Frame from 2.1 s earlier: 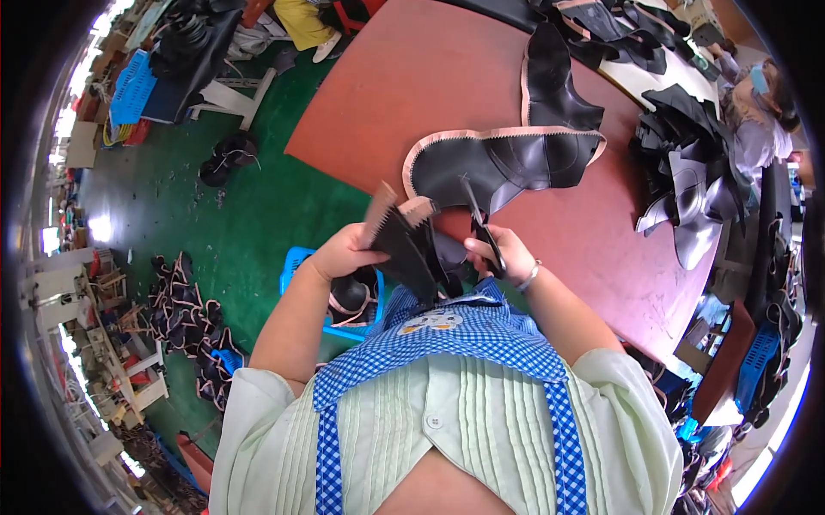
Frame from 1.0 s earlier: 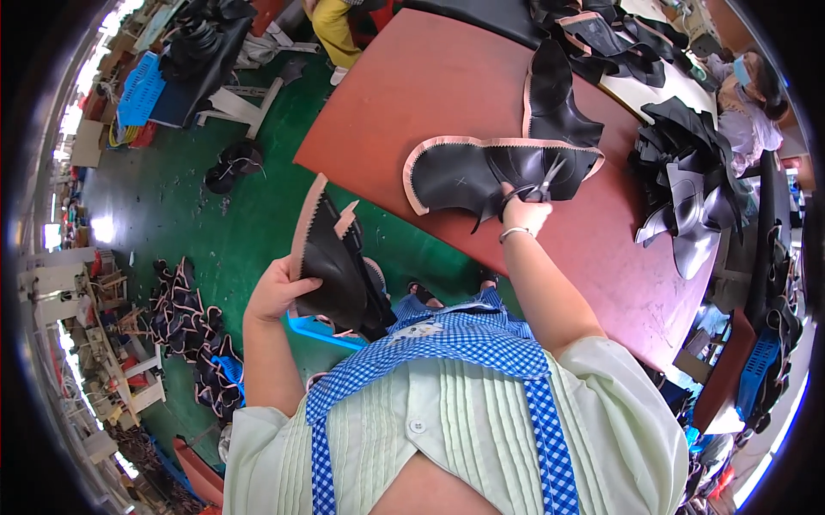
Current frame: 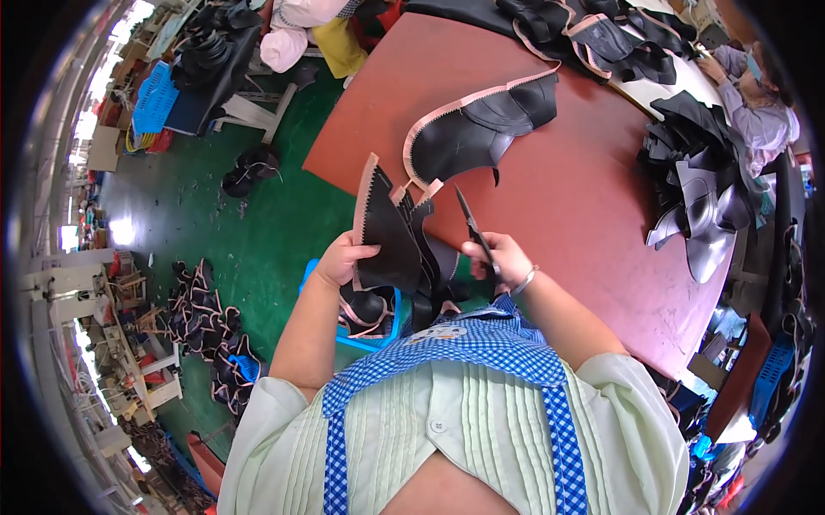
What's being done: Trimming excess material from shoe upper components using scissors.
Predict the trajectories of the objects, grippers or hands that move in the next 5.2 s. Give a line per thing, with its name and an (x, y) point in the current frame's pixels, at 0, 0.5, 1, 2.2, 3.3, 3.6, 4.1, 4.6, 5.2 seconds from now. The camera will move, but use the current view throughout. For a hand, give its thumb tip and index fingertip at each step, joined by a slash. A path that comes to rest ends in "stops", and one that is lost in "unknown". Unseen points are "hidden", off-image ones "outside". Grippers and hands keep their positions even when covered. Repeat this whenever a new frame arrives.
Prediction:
black-handled scissors: (477, 236) (467, 222) (557, 118) (460, 245) (459, 238) (455, 239) (453, 257) (558, 224) (508, 210)
bundle of black shoe uppers: (400, 245) (396, 258) (356, 296) (404, 283) (402, 258) (397, 263) (390, 280) (369, 288) (362, 263)
black shoe upper with pink trim: (541, 26) (541, 26) (541, 26) (541, 26) (541, 26) (541, 26) (541, 26) (541, 26) (452, 212)
black shoe upper with pink trim: hidden (585, 96) (585, 96) (585, 96) (585, 96) (585, 96) (585, 96) (585, 96) (548, 124)
left hand: (377, 250)/(387, 235) (376, 272)/(385, 253) (332, 312)/(339, 296) (379, 291)/(388, 275) (377, 253)/(390, 241) (373, 268)/(378, 247) (366, 285)/(370, 259) (344, 299)/(348, 278) (340, 253)/(356, 228)
right hand: (464, 246)/(467, 252) (449, 229)/(474, 246) (535, 126)/(549, 125) (440, 247)/(464, 264) (442, 265)/(450, 249) (433, 262)/(443, 256) (436, 247)/(450, 282) (541, 201)/(557, 215) (473, 238)/(484, 212)

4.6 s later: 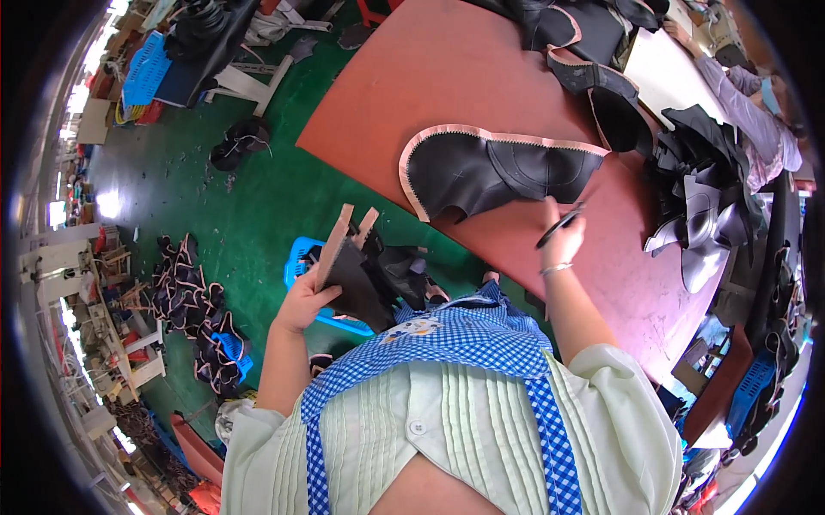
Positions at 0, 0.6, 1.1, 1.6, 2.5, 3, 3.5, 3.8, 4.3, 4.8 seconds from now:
black-handled scissors: (562, 224) (514, 206) (467, 242) (441, 222) (522, 143) (420, 268) (445, 241) (415, 223) (464, 270) (422, 264)
bundle of black shoe uppers: (363, 277) (360, 255) (380, 251) (376, 257) (316, 293) (375, 239) (354, 272) (356, 283) (318, 325) (309, 321)
black shoe upper with pink trim: (500, 170) (470, 217) hidden hidden hidden hidden hidden hidden hidden hidden
black shoe upper with pink trim: (606, 100) (566, 123) (485, 129) (485, 129) (482, 170) (403, 213) hidden hidden hidden hidden
black shoe upper with pink trim: hidden (546, 24) (546, 24) (546, 24) (519, 27) (458, 104) (416, 131) stops
left hand: (337, 288)/(341, 266) (337, 244)/(355, 217) (347, 248)/(352, 226) (345, 258)/(350, 237) (283, 312)/(277, 288) (343, 225)/(355, 204) (311, 266)/(319, 242) (320, 283)/(331, 260) (321, 359)/(321, 343) (285, 318)/(288, 315)
right hand: (548, 199)/(561, 214) (476, 232)/(490, 205) (456, 239)/(463, 269) (422, 231)/(446, 248) (504, 152)/(518, 139) (422, 266)/(421, 253) (436, 238)/(442, 267) (393, 222)/(417, 241) (436, 267)/(451, 272) (404, 265)/(421, 268)

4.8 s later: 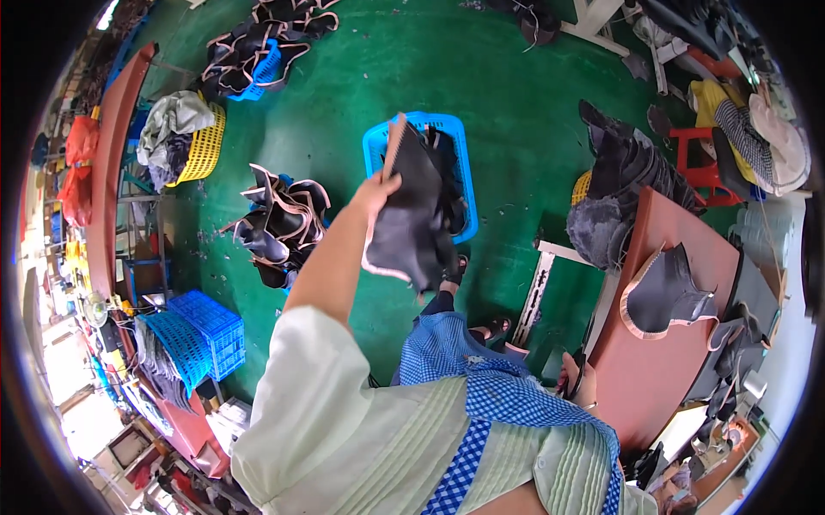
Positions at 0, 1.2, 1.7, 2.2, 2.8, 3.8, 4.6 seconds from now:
black-handled scissors: (575, 373) (619, 428) (671, 404) (620, 368) (628, 375) (629, 341) (617, 355)
black shoe upper with pink trim: (666, 292) (664, 319) (663, 374) (583, 283) (569, 277) (617, 272) (594, 256)
black shoe upper with pink trim: (730, 335) (730, 335) (730, 335) (730, 335) (641, 290) (580, 272) (568, 263)
left hand: (401, 178)/(399, 173) (688, 318)/(694, 312) (681, 379)/(700, 361) (615, 300)/(621, 282) (593, 296)/(596, 277) (636, 285)/(636, 280) (614, 274)/(617, 266)
right hand: (565, 354)/(566, 367) (627, 416)/(615, 418) (665, 397)/(675, 380) (626, 364)/(600, 368) (637, 353)/(627, 356) (624, 342)/(613, 341) (616, 348)/(598, 362)

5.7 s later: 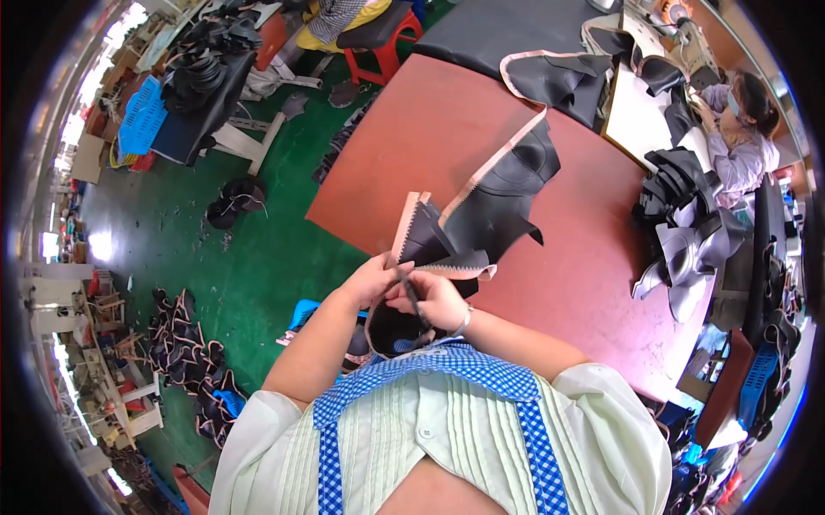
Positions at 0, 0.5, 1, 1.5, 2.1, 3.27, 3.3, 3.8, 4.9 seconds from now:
black-handled scissors: (412, 299) (487, 308) (441, 261) (472, 244) (555, 158) (566, 146) (571, 151) (580, 145) (584, 133)
black shoe upper with pink trim: (410, 264) (377, 289) (368, 290) (377, 265) (394, 219) (469, 159) (465, 153) (481, 109) (483, 167)
black shoe upper with pink trim: (432, 286) (401, 289) (391, 298) hidden hidden hidden hidden hidden hidden
black shoe upper with pink trim: (503, 193) (503, 193) (503, 193) (503, 193) (485, 176) hidden hidden hidden hidden
black shoe upper with pink trim: (561, 81) (561, 81) (561, 81) (561, 81) (561, 81) (561, 81) (561, 81) (563, 98) (545, 124)
left hand: (412, 262)/(411, 264) (371, 290)/(373, 274) (370, 300)/(372, 286) unknown
right hand: (395, 304)/(395, 292) (480, 297)/(475, 328) (435, 248)/(431, 284) (464, 232)/(459, 254) (531, 160)/(554, 163) (555, 134)/(557, 158) (559, 135)/(561, 158) (553, 142)/(571, 144) (573, 124)/(584, 153)

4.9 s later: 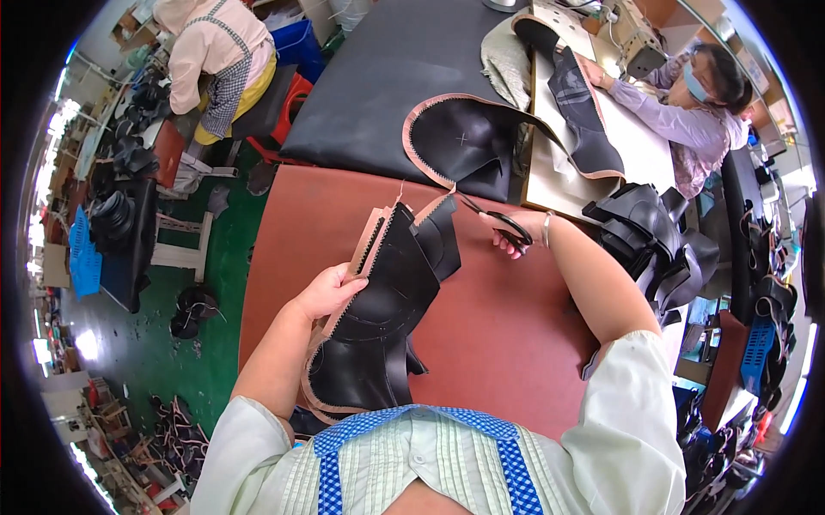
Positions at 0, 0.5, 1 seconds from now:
black shoe upper with pink trim: (374, 315) (376, 326) (386, 330)
left hand: (364, 283)/(367, 281) (366, 301)/(371, 293) (370, 315)/(375, 302)
right hand: (479, 215)/(500, 244) (464, 220)/(501, 223) (475, 238)/(509, 225)

